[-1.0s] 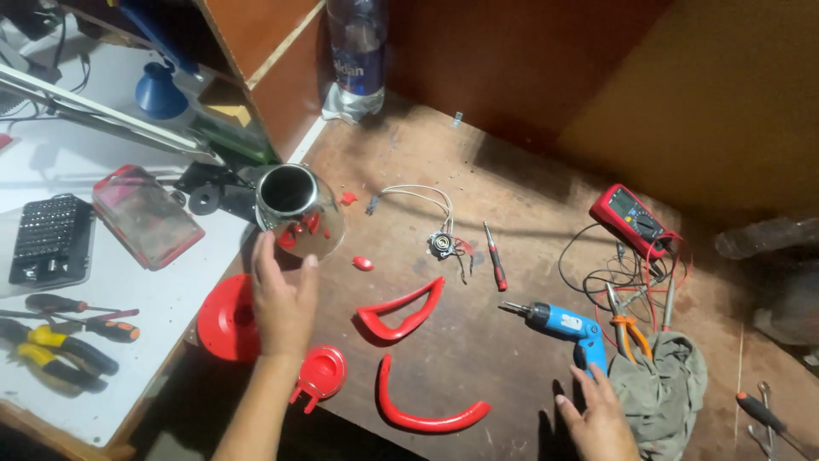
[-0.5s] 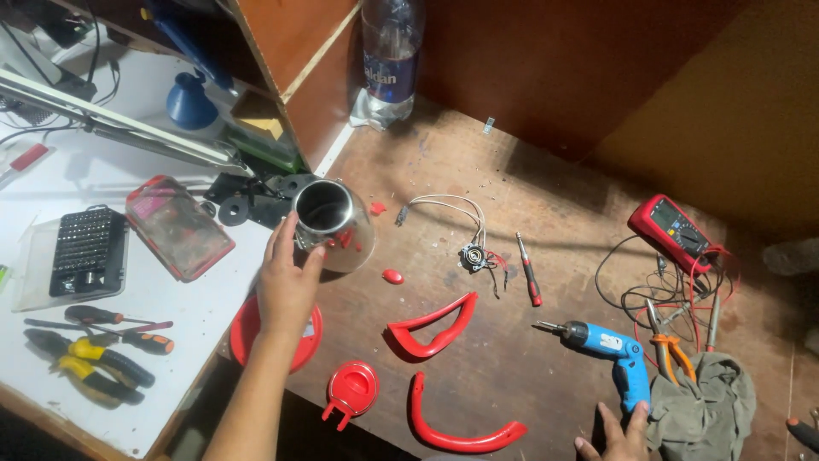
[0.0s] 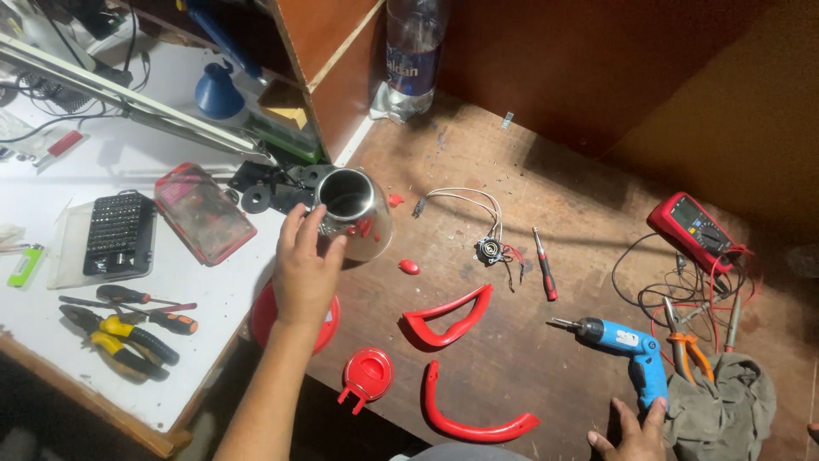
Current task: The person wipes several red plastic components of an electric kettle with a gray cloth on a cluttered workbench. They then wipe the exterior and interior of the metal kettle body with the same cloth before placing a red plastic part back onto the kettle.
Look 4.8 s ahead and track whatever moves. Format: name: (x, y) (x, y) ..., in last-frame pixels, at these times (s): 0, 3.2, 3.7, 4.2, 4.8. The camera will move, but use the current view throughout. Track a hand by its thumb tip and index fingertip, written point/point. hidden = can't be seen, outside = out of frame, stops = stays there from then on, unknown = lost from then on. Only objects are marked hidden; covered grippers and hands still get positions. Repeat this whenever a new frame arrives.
steel kettle body: (354, 215) (561, 453) outside stops
left hand: (341, 240)/(323, 210) (562, 460)/outside outside/(546, 410) outside/(551, 416) outside/(555, 418)

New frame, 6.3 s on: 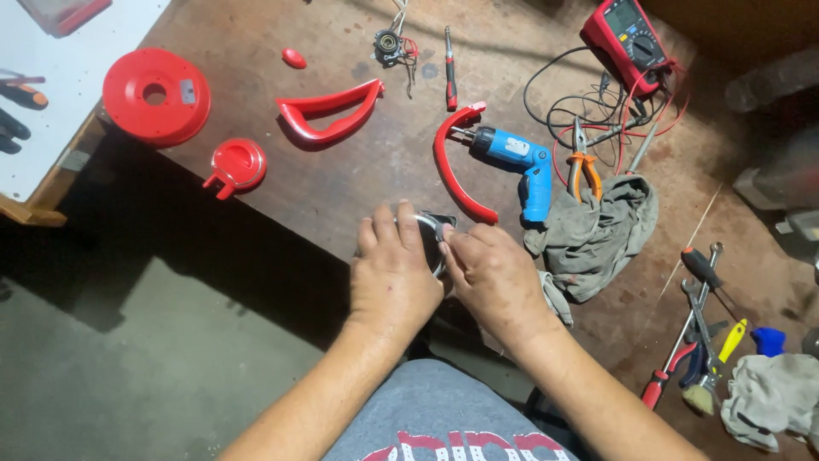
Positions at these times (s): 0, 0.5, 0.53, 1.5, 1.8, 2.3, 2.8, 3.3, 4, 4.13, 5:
left hand: (439, 274)/(402, 202) (425, 266)/(397, 202) (426, 266)/(397, 202) (425, 262)/(396, 201) (432, 268)/(397, 200) (425, 268)/(401, 202) (435, 279)/(406, 204) (433, 272)/(402, 202) (424, 269)/(402, 203) stops
right hand: (442, 241)/(446, 240) (429, 231)/(435, 232) (427, 231)/(434, 234) (434, 236)/(438, 229) (438, 247)/(443, 238) (433, 244)/(441, 221) (448, 236)/(443, 225) (444, 231)/(439, 223) (444, 230)/(445, 236) (442, 235)/(446, 237) (457, 251)/(462, 251)

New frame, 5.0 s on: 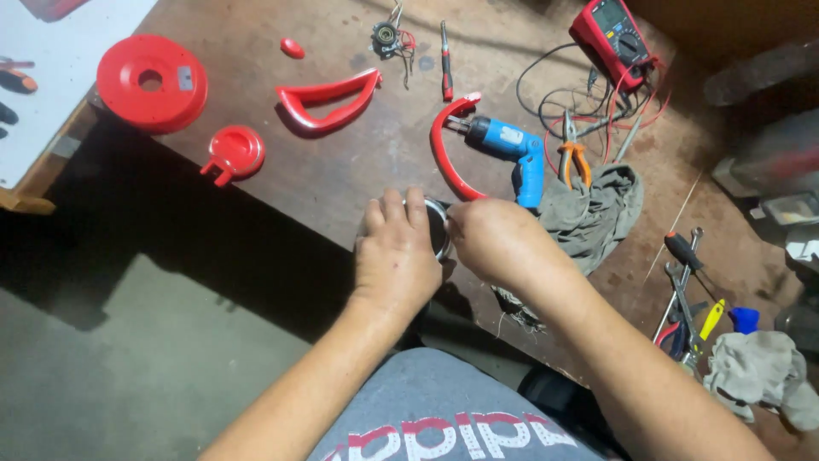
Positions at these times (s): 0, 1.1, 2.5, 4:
steel kettle body: (417, 230) (402, 242) (422, 240) (433, 244)
small dark gray abrasive pad: hidden hidden (455, 261) (463, 277)
left hand: (425, 251)/(410, 195) (438, 279)/(420, 199) (439, 284)/(414, 200) (433, 287)/(410, 201)
right hand: (455, 236)/(460, 237) (471, 239)/(474, 233) (452, 281)/(453, 251) (472, 287)/(455, 270)

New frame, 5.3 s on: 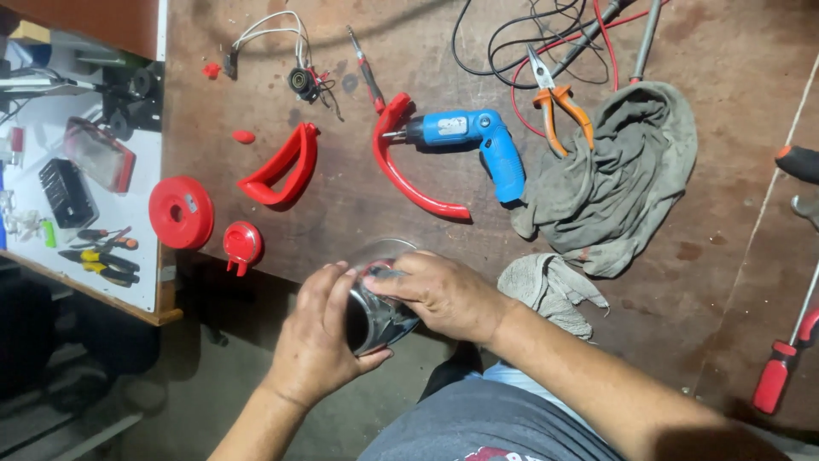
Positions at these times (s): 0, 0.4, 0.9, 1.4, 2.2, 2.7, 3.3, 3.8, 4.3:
steel kettle body: (380, 302) (374, 305) (374, 299) (367, 294) (366, 295) (366, 295) (366, 295) (359, 301) (303, 288)
small dark gray abrasive pad: (386, 274) (358, 281) (347, 324) (302, 341) (289, 345) (275, 349) (292, 339) (218, 376) (292, 370)
left hand: (387, 359)/(352, 272) (387, 355)/(352, 270) (391, 345)/(344, 264) (394, 334)/(340, 268) (394, 335)/(341, 261) (394, 336)/(339, 261) (393, 333)/(338, 260) (391, 337)/(336, 259) (350, 333)/(342, 267)
right hand: (394, 294)/(368, 287) (379, 297)/(345, 288) (401, 304)/(386, 282) (380, 322)/(376, 294) (374, 318)/(374, 294) (369, 307)/(364, 281) (375, 302)/(373, 282) (378, 308)/(367, 287) (406, 330)/(400, 305)

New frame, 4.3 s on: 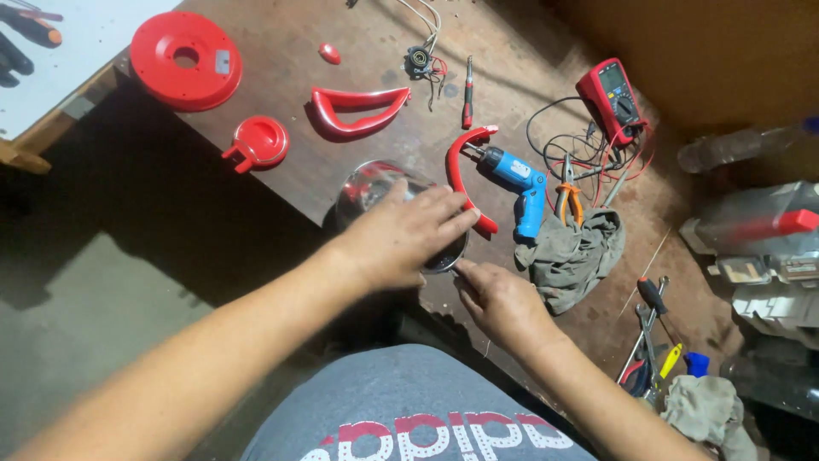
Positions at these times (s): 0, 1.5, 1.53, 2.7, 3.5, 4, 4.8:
steel kettle body: (399, 215) (401, 221) (401, 224) (421, 232) stops
small dark gray abrasive pad: (456, 269) (592, 323) (587, 324) (634, 341) stops
small light gray cloth: (515, 312) (515, 312) (515, 312) (432, 230) (476, 260) (444, 263) (441, 263)
left hand: (416, 274)/(473, 214) (408, 269)/(415, 182) (410, 271)/(416, 184) (421, 285)/(431, 194) stops
right hand: (458, 291)/(457, 270) (587, 332)/(599, 313) (585, 333)/(602, 314) (452, 238)/(456, 219) (490, 266)/(480, 252) (446, 226)/(446, 223) (453, 279)/(461, 266)

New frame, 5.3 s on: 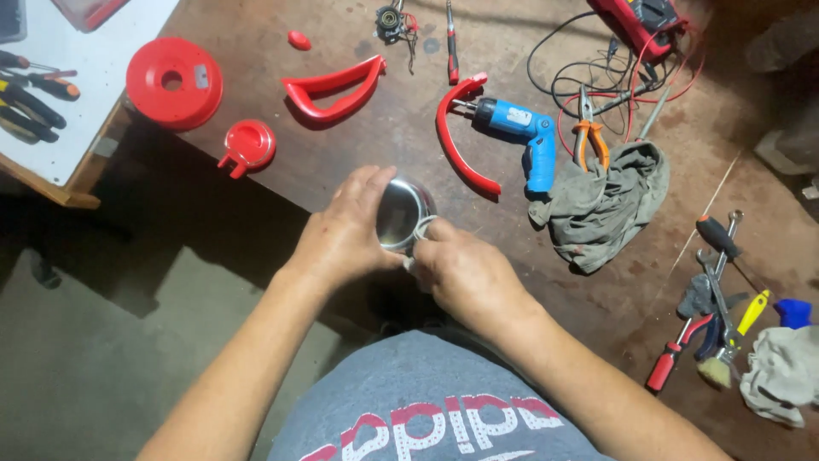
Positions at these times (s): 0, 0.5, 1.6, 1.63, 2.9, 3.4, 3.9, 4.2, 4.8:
steel kettle body: (397, 215) (394, 213) (391, 217) (391, 215) (372, 218) (372, 218) (372, 218) (380, 219) (359, 212)
small light gray cloth: (420, 241) (462, 257) (402, 184) (399, 181) (342, 283) (560, 251) (575, 228) stops
left hand: (402, 267)/(392, 173) (405, 269)/(364, 163) (361, 204)/(346, 176) (353, 198)/(346, 178) (214, 251)/(267, 252) (298, 385)/(361, 330) (271, 273)/(281, 243) (339, 267)/(340, 223) (349, 212)/(341, 226)
right hand: (418, 276)/(425, 267) (449, 286)/(451, 270) (420, 181)/(406, 168) (421, 181)/(407, 168) (337, 318)/(349, 274) (498, 274)/(505, 246) (431, 260)/(443, 211) (429, 210)/(428, 177) (362, 122)/(353, 107)

